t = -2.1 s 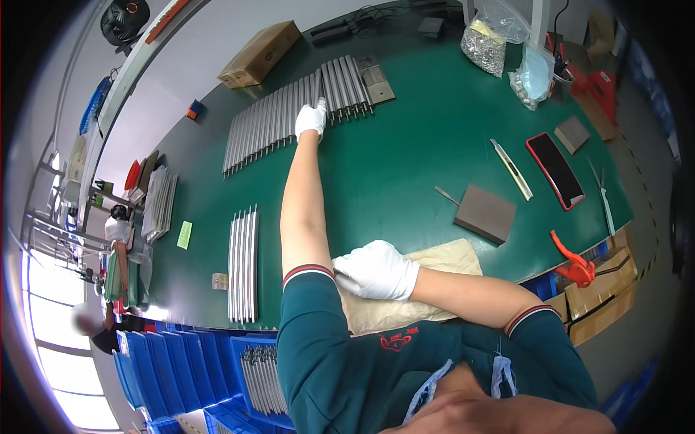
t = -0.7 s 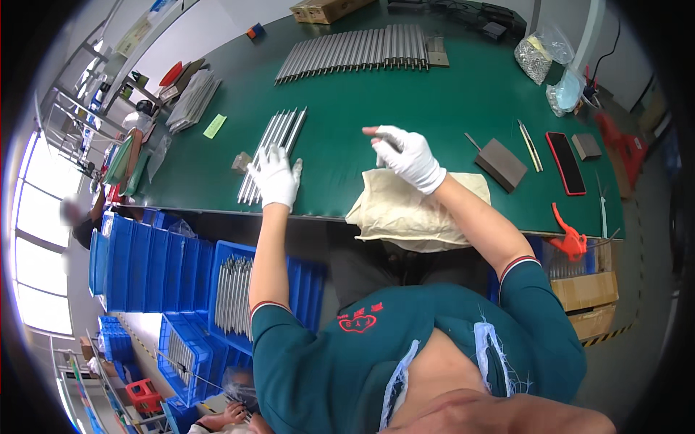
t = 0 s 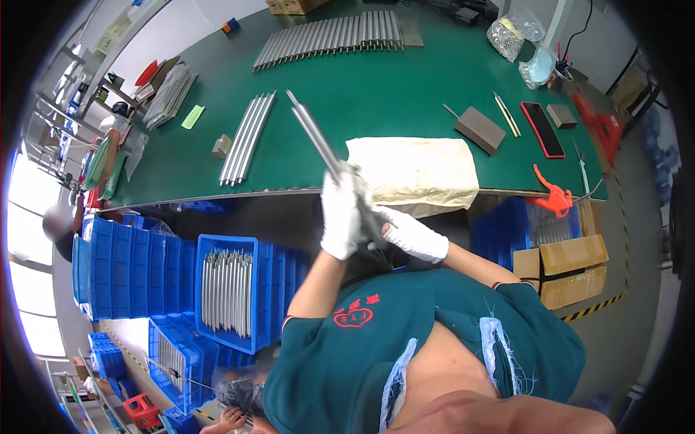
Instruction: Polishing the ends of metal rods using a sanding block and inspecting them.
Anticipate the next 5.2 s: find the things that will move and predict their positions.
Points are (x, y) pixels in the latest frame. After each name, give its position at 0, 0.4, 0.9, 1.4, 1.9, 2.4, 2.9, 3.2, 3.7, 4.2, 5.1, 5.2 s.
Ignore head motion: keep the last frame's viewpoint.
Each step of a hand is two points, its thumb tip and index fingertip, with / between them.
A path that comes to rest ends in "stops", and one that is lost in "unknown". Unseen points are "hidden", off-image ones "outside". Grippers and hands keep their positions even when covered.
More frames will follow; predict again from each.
steel roller rod: (335, 166) (394, 204) (418, 214) (417, 216) (419, 216) (418, 216) (418, 214) (420, 216) (419, 215) (421, 214) (417, 242) (412, 250)
left hand: (343, 165)/(356, 167) (382, 157)/(388, 171) (402, 229)/(409, 218) (417, 216)/(431, 229) (418, 216)/(431, 229) (417, 213)/(431, 225) (420, 211)/(432, 224) (419, 213)/(431, 228) (422, 212)/(434, 225) (428, 211)/(433, 221) (422, 252)/(424, 239) (416, 261)/(419, 248)
right hand: (376, 229)/(369, 206) (403, 267)/(409, 270) (414, 265)/(419, 271) (432, 252)/(413, 252) (434, 247)/(414, 259) (431, 245)/(412, 259) (433, 245)/(413, 254) (432, 245)/(414, 256) (432, 243)/(413, 254) (431, 242)/(415, 254) (388, 255)/(386, 245) (387, 263)/(386, 258)

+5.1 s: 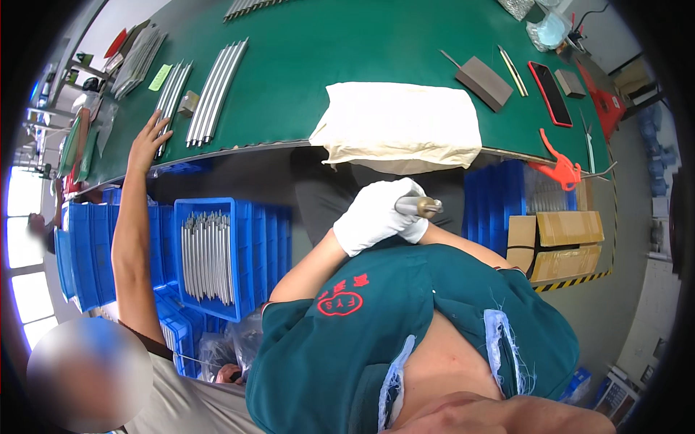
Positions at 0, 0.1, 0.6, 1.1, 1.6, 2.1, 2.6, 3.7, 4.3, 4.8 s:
steel roller rod: (410, 206) (405, 213) (343, 216) (394, 177) (399, 171) stops
left hand: (416, 216)/(418, 201) (409, 226)/(412, 211) (381, 233)/(375, 223) (373, 167)/(371, 163) (400, 172)/(408, 178) (406, 174)/(410, 182) (411, 170)/(419, 180) (402, 168)/(418, 183) (393, 150)/(403, 150) (405, 178)/(418, 194)
right hand: (377, 216)/(374, 205) (375, 223)/(374, 218) (383, 242)/(387, 231) (397, 232)/(402, 231) (414, 211)/(400, 217) (415, 211)/(399, 214) (417, 205)/(400, 212) (414, 209)/(397, 212) (413, 212)/(398, 212) (406, 217)/(398, 214)

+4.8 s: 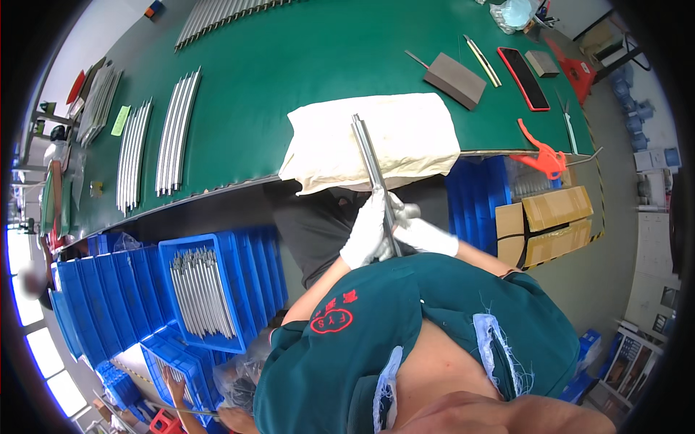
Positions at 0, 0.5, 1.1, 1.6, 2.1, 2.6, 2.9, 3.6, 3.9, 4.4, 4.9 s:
large gray-brown sanding block: (455, 80) (455, 75) (400, 126) (413, 129) (354, 156) (422, 105) (383, 127) (486, 99) (486, 99) (486, 97) (368, 137)
left hand: (381, 191)/(398, 204) (375, 187)/(396, 209) (379, 190)/(397, 210) (375, 186)/(399, 209) (377, 187)/(398, 210) (381, 190)/(401, 206) (384, 191)/(400, 207) (392, 190)/(400, 207) (396, 188)/(404, 201) (406, 180)/(414, 199) (412, 182)/(410, 201)
right hand: (389, 231)/(380, 228) (459, 93)/(466, 61) (417, 145)/(388, 129) (434, 152)/(410, 131) (378, 174)/(358, 154) (444, 134)/(425, 107) (409, 147)/(382, 131) (454, 191)/(445, 174) (399, 246)/(394, 250) (486, 112)/(494, 80) (390, 155)/(359, 135)

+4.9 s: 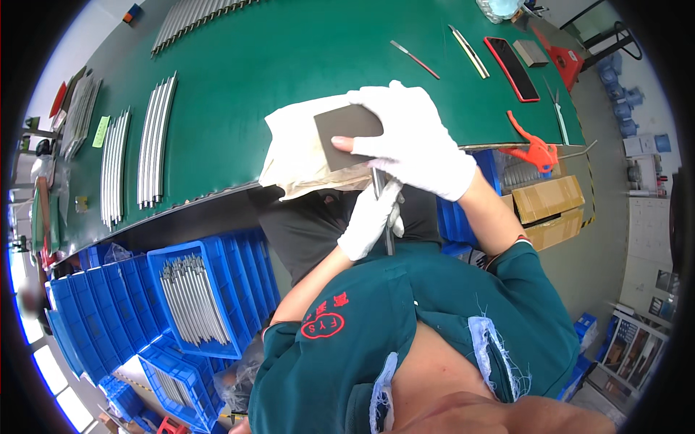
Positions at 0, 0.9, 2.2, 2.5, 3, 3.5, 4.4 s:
steel roller rod: (379, 184) (379, 184) (403, 178) (395, 179) (376, 189) (375, 188) (318, 220)
large gray-brown sanding block: (353, 136) (477, 99) stops
left hand: (400, 180)/(398, 199) (400, 181)/(396, 193) (414, 177)/(413, 188) (413, 178)/(410, 187) (391, 186)/(392, 195) (392, 185)/(391, 196) (320, 218)/(308, 221)
right hand: (377, 152)/(344, 134) (457, 170)/(459, 159) unknown

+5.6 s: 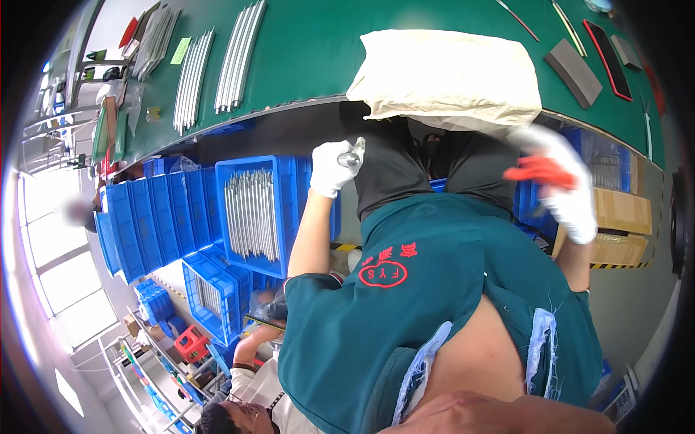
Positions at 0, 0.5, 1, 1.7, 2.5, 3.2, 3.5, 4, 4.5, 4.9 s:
steel roller rod: (346, 159) (361, 155) (358, 155) (364, 170) (366, 181) (369, 186) (373, 188) (377, 188) (400, 173) (382, 182)
orange air blow gun: (541, 174) (460, 173) (521, 156) (639, 158) stops
left hand: (358, 146)/(347, 158) (373, 144)/(359, 156) (372, 142)/(360, 155) (379, 154)/(370, 167) (384, 182)/(370, 181) (384, 193)/(368, 175) (387, 201)/(377, 188) (390, 203)/(382, 182) (409, 191)/(408, 166) (407, 165)/(389, 178)
right hand: (540, 185)/(528, 142) (455, 189)/(459, 172) (516, 168)/(506, 142) (576, 156)/(578, 152) (364, 186)/(357, 173) (366, 192)/(356, 174) (369, 196)/(364, 179) (373, 199)/(369, 179) (397, 193)/(390, 164) (437, 119)/(429, 69)

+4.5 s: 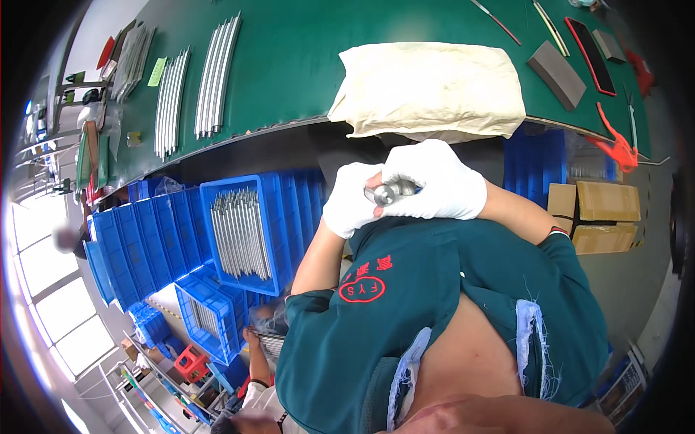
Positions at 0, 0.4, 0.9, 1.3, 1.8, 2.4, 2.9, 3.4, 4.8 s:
steel roller rod: (388, 193) (370, 201) (375, 182) (383, 195) (391, 214) (385, 211) (390, 187) (397, 192) (372, 190)
large gray-brown sanding block: (557, 75) (557, 75) (557, 75) (557, 75) (557, 75) (557, 75) (557, 75) (561, 69) (407, 169)
thin red-handled metal file: (497, 21) (497, 21) (491, 8) (417, 175) (412, 202) (427, 187) (496, 12) (501, 19) (501, 19)
left hand: (398, 210)/(394, 182) (394, 181)/(376, 197) (400, 173)/(395, 164) (401, 186)/(405, 170) (412, 206)/(418, 198) (404, 199)/(414, 191) (400, 174)/(415, 159) (412, 178)/(426, 165) (397, 173)/(381, 153)
right hand: (386, 214)/(377, 186) (423, 141)/(413, 89) (499, 15)/(502, 11) (436, 178)/(411, 167) (433, 190)/(399, 207) (452, 180)/(424, 186) (502, 18)/(497, 3) (566, 103)/(566, 65) (440, 214)/(409, 177)

